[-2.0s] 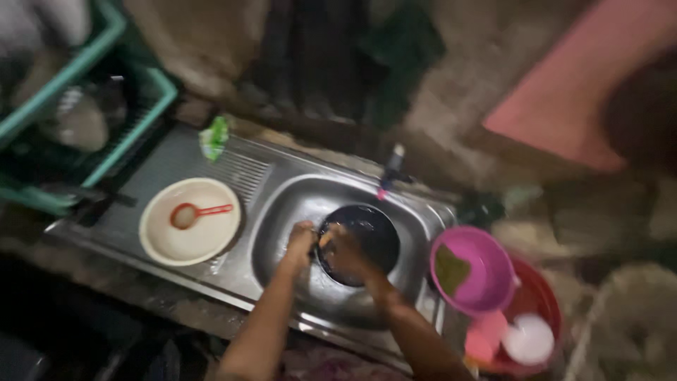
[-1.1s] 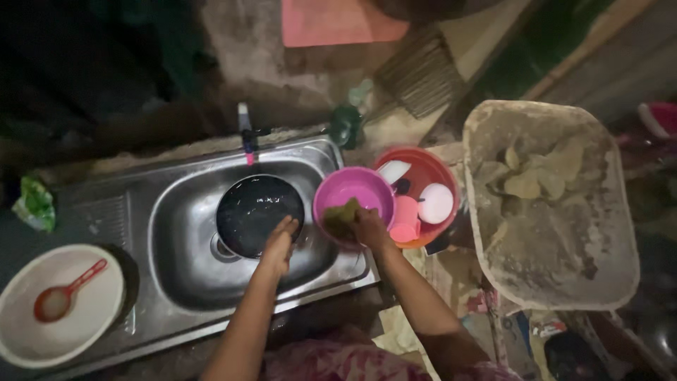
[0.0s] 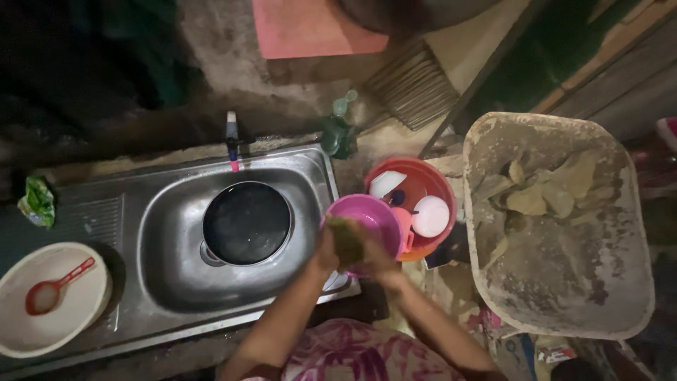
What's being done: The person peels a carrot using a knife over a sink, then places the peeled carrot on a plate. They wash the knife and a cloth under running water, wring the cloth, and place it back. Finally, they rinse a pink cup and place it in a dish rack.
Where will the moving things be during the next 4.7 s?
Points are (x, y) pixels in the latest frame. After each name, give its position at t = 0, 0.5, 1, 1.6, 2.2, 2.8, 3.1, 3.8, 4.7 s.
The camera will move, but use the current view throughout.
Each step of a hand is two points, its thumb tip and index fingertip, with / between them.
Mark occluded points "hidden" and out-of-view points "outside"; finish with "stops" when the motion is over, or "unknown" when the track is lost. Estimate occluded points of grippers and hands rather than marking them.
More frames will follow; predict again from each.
green scouring cloth: (345, 241) (345, 229) (360, 224) (331, 182) (341, 181) stops
magenta plastic basin: (362, 234) (360, 233) (368, 231) (345, 181) stops
left hand: (333, 216)/(352, 220) (333, 214)/(354, 217) (305, 229)/(325, 226) (207, 280)/(227, 268) (207, 256)/(211, 252) (240, 177)/(247, 174) (243, 173)/(251, 171) (247, 175)/(253, 175) (241, 186)/(242, 180)
right hand: (347, 239)/(342, 222) (353, 227)/(348, 217) (350, 221)/(364, 207) (319, 184)/(321, 178) (216, 254)/(213, 253) (242, 155)/(241, 146) (256, 166)/(252, 167) (252, 169)/(249, 176) (255, 168)/(260, 172)

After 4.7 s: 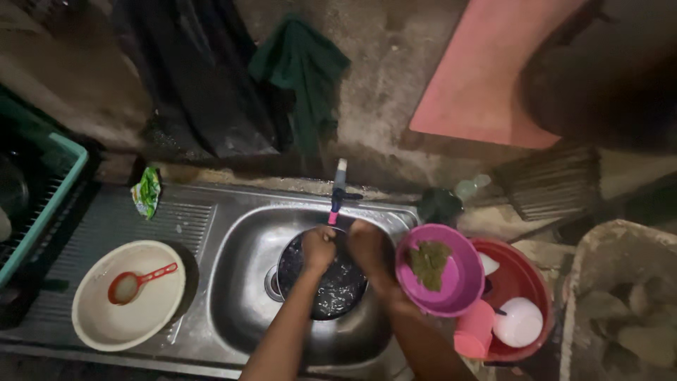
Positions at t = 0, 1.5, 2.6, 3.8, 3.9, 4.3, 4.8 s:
pink plastic cup: (474, 329) (478, 322) (471, 321) outside outside outside outside
left hand: (330, 238)/(332, 232) (481, 378)/(481, 355) (489, 358)/(468, 311) outside outside outside unknown
right hand: (351, 226)/(354, 232) (475, 354)/(486, 345) (479, 356)/(491, 335) outside outside outside unknown

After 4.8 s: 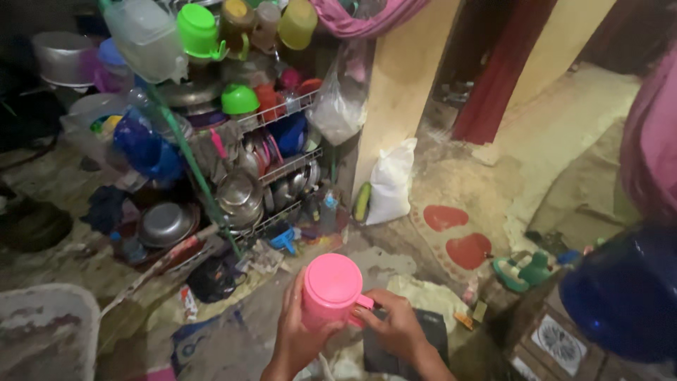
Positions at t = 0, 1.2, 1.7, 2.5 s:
pink plastic cup: (332, 288) (356, 177) (360, 130) (349, 73)
left hand: (341, 324)/(304, 268) (354, 227)/(326, 183) (363, 175)/(336, 135) (353, 127)/(333, 83)
right hand: (359, 311)/(358, 302) (369, 203)/(371, 196) (374, 165)/(373, 158) (358, 109)/(356, 104)

